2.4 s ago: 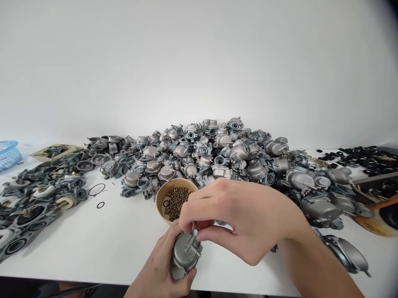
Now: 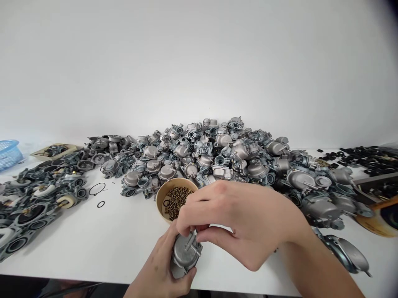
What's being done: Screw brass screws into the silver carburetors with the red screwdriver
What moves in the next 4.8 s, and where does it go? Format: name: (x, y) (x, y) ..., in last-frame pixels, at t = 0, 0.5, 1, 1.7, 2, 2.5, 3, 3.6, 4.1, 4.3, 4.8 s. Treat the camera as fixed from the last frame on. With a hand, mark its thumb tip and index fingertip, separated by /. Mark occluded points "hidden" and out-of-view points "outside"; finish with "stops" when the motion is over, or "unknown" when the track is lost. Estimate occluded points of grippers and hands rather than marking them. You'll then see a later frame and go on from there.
right hand: (209, 234)/(197, 245) (210, 238)/(202, 245) (213, 232)/(202, 243) (214, 235)/(209, 241) (214, 233)/(210, 236) (216, 233)/(207, 232) (215, 231)/(199, 231) (212, 228)/(199, 233) (214, 229)/(197, 235) (211, 226)/(194, 232) (206, 231)/(182, 238)

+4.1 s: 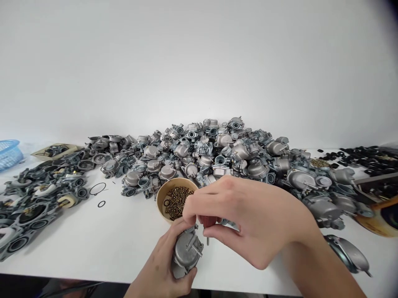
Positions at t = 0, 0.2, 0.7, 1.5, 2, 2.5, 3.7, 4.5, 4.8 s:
right hand: (217, 228)/(200, 234) (213, 225)/(197, 231) (208, 230)/(185, 237) (208, 234)/(186, 237) (209, 232)/(186, 235) (210, 234)/(187, 237) (206, 221)/(191, 229) (212, 225)/(193, 233) (210, 229)/(189, 235)

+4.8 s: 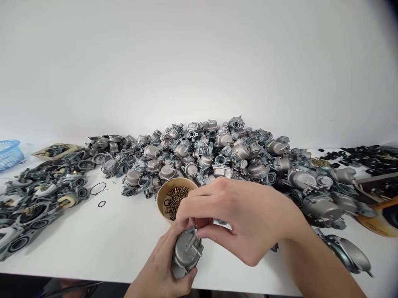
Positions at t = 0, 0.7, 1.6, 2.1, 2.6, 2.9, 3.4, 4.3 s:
left hand: (183, 266)/(185, 221) (183, 267)/(188, 223) stops
right hand: (209, 230)/(187, 236) (204, 233)/(202, 232) (199, 223)/(202, 228) (201, 224)/(197, 230) (209, 224)/(205, 240) (212, 228)/(206, 245) (190, 225)/(195, 228) (194, 227)/(192, 236)

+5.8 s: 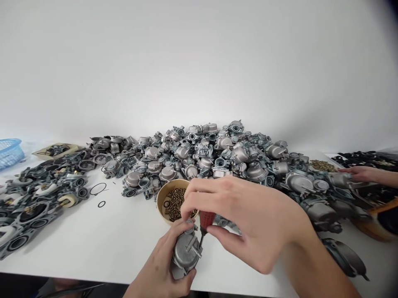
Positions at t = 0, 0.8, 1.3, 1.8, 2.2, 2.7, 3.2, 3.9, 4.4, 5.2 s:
red-handled screwdriver: (206, 219) (202, 217) (201, 218) (206, 224) (204, 216) (204, 209) (203, 210) (206, 211) stops
right hand: (208, 232)/(190, 226) (194, 224)/(192, 221) (202, 227)/(186, 221) (199, 235)/(198, 234) (197, 230)/(193, 223) (185, 226)/(208, 212) (183, 200)/(222, 203) (192, 206)/(213, 208) (195, 206)/(214, 211) (197, 204)/(217, 209)

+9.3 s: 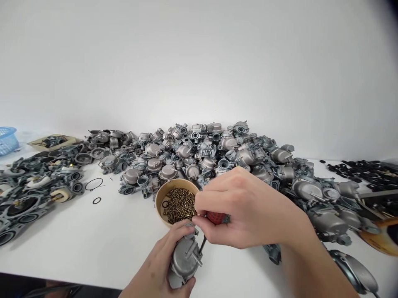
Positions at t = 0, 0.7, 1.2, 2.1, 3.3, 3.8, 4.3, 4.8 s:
red-handled screwdriver: (214, 220) (211, 235) (211, 229) (215, 214) (211, 231) (213, 220) (213, 223) (212, 224)
right hand: (199, 211)/(221, 218) (214, 237)/(200, 243) (204, 234)/(205, 234) (208, 216)/(219, 216) (215, 247)/(217, 239) (201, 225)/(206, 220) (211, 229)/(202, 229) (208, 226)/(195, 226)

